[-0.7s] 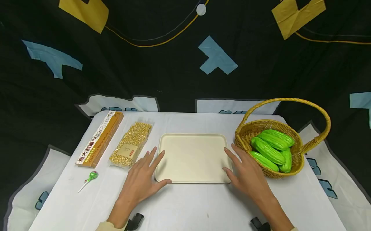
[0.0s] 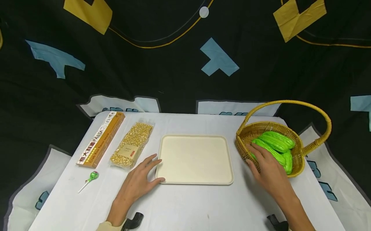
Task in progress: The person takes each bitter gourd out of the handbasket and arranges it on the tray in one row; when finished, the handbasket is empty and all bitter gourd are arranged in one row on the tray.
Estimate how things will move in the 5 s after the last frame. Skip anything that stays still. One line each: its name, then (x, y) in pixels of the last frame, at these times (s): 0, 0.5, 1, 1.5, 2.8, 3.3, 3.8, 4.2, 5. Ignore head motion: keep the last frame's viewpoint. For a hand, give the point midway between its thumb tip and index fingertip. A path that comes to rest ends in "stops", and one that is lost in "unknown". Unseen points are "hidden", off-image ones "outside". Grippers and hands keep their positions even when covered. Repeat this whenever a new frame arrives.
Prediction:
green bitter gourd: (269, 151) (269, 151) (265, 151) (266, 150) (270, 150) (268, 150) (261, 151) (254, 150) (234, 152)
right hand: (243, 153) (252, 152) (260, 150) (260, 150) (264, 150) (260, 150) (254, 150) (248, 149) (228, 151)

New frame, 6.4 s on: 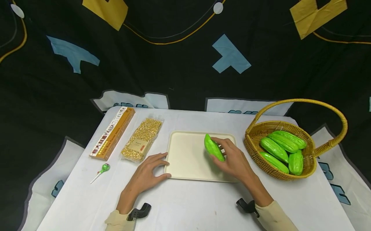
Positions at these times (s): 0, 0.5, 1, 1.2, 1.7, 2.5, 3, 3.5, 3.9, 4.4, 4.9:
green bitter gourd: (213, 148) (205, 146) (197, 144) (194, 144) (185, 143) (179, 144) stops
right hand: (207, 147) (198, 144) (190, 140) (187, 140) (179, 138) (173, 138) (173, 137) (181, 133) (195, 133) (212, 135) (231, 137)

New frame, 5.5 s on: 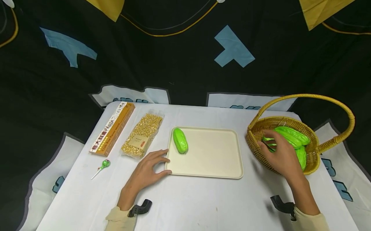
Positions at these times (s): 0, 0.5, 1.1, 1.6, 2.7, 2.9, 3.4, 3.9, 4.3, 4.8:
green bitter gourd: (277, 159) (277, 159) (277, 159) (274, 155) (273, 156) (274, 155) (274, 153) (280, 150) (278, 149) (270, 146)
right hand: (255, 137) (266, 143) (270, 150) (267, 154) (265, 155) (265, 154) (266, 150) (273, 144) (272, 142) (264, 140)

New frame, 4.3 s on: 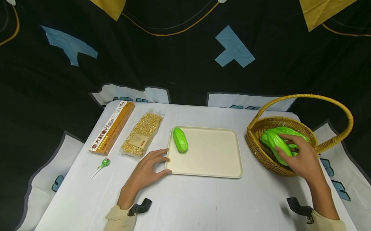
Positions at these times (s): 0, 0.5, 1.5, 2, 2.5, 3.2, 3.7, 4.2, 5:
green bitter gourd: (279, 148) (270, 145) (243, 142) (226, 141) (215, 141) (202, 141) (197, 141) (193, 140) (190, 141)
right hand: (272, 142) (264, 139) (236, 137) (219, 136) (209, 136) (196, 135) (191, 134) (188, 134) (186, 134)

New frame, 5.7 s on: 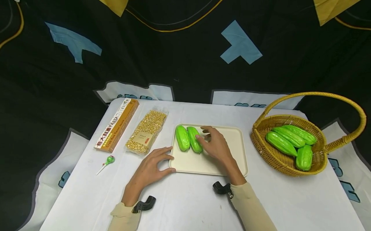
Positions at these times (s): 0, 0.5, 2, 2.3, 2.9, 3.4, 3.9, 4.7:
right hand: (195, 131) (206, 130) (258, 136) (266, 138) (274, 139) (275, 139) (274, 141) (270, 141)

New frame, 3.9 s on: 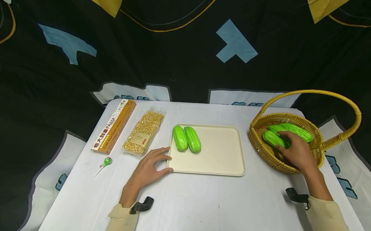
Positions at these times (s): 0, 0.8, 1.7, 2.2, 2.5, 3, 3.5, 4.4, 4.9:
green bitter gourd: (275, 140) (273, 139) (274, 138) (273, 136) (270, 136) (264, 136) (256, 138) (239, 138) (226, 137)
right hand: (271, 139) (267, 140) (269, 137) (269, 135) (266, 136) (260, 135) (251, 137) (235, 137) (223, 136)

